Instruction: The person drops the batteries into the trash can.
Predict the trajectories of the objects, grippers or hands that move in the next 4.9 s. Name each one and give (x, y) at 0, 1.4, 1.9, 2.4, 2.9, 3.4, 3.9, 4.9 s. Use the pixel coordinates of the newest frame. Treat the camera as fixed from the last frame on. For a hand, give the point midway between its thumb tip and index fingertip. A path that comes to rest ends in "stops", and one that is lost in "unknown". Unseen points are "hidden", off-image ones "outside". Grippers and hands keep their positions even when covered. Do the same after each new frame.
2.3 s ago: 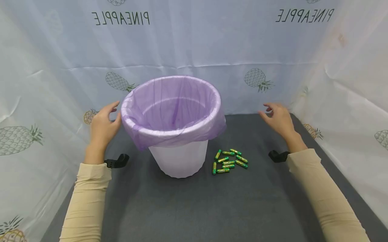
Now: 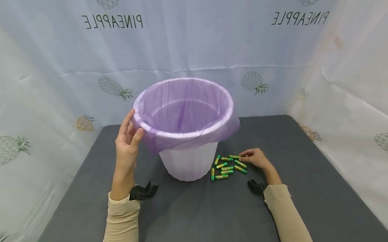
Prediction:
green and yellow battery: (235, 157) (236, 147) (240, 139) (245, 127) (246, 116) (243, 103) (230, 101) hidden
right hand: (241, 159) (243, 150) (247, 142) (251, 131) (255, 119) (253, 107) (240, 104) (235, 106)

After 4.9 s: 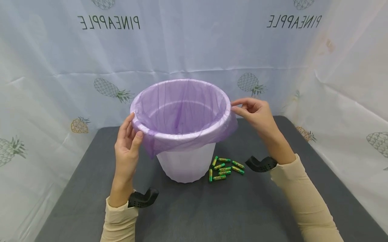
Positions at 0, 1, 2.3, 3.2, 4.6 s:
green and yellow battery: (238, 164) (238, 164) (238, 164) (238, 163) (238, 148)
right hand: (233, 107) (241, 146) (242, 166) (244, 166) (244, 151)

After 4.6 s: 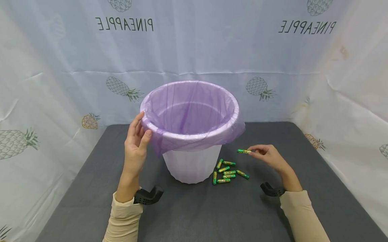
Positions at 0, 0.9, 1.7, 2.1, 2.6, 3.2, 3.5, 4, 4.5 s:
green and yellow battery: (244, 151) (251, 139) (256, 126) (258, 121) (258, 116) (255, 110) (252, 108) (245, 106) (237, 107)
right hand: (250, 155) (259, 142) (264, 130) (266, 124) (267, 119) (264, 113) (260, 112) (253, 109) (246, 109)

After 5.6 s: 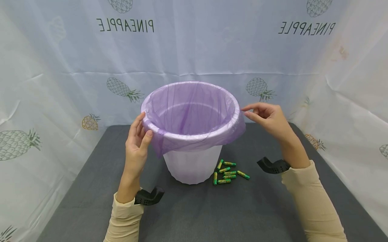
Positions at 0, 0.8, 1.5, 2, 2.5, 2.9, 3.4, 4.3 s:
right hand: (246, 113) (249, 134) (247, 149) (247, 157) (248, 167) (247, 172) stops

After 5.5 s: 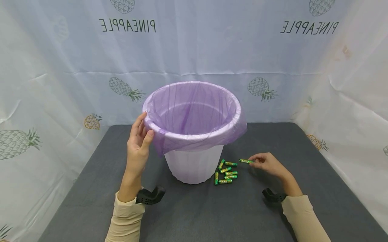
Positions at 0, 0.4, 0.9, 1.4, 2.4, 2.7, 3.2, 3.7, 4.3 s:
green and yellow battery: (246, 161) (247, 156) (249, 148) (251, 141) (254, 124) (256, 119) (262, 114) (262, 112) (253, 109)
right hand: (251, 165) (252, 160) (254, 151) (256, 145) (262, 128) (262, 123) (269, 118) (267, 116) (259, 113)

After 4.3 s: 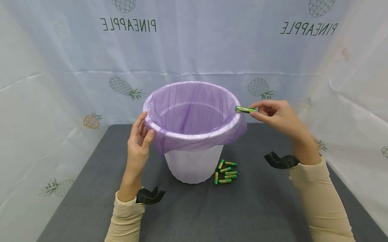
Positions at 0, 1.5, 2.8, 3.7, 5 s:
right hand: (252, 114) (245, 113) (239, 147) (236, 161) (236, 163)

